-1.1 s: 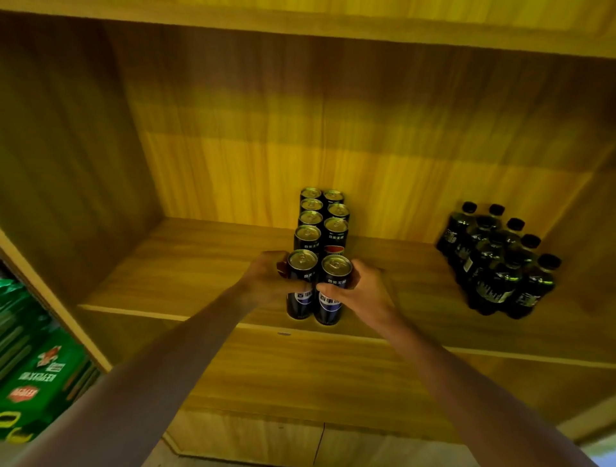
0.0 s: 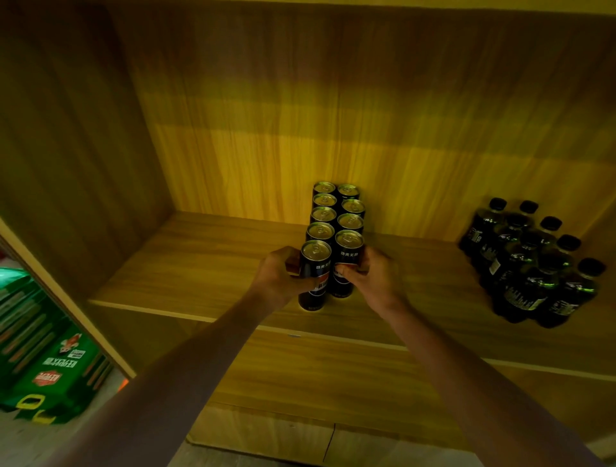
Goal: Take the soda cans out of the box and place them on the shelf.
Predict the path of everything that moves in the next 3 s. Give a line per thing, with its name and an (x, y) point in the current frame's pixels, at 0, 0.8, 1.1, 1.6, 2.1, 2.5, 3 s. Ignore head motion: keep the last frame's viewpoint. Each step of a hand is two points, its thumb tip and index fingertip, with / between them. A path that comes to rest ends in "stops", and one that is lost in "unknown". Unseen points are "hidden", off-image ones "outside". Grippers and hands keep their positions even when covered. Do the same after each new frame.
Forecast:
left hand: (323, 284)/(307, 261) (293, 306)/(283, 279) (273, 390)/(277, 340) (186, 451)/(194, 394) outside outside outside
right hand: (338, 270)/(352, 254) (344, 303)/(360, 275) (328, 381)/(349, 332) (221, 443)/(250, 384) outside/(116, 465) outside outside

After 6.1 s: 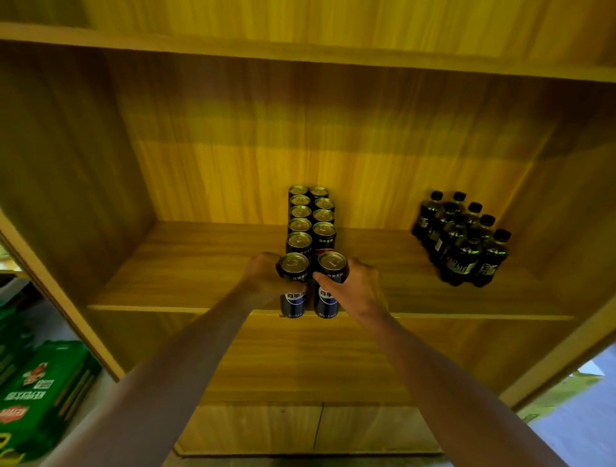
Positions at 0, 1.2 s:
black Pepsi can: (329, 283) (325, 266)
left hand: (305, 291)/(302, 274) (307, 286)/(294, 261)
right hand: (315, 273)/(336, 269) (311, 259)/(326, 252)

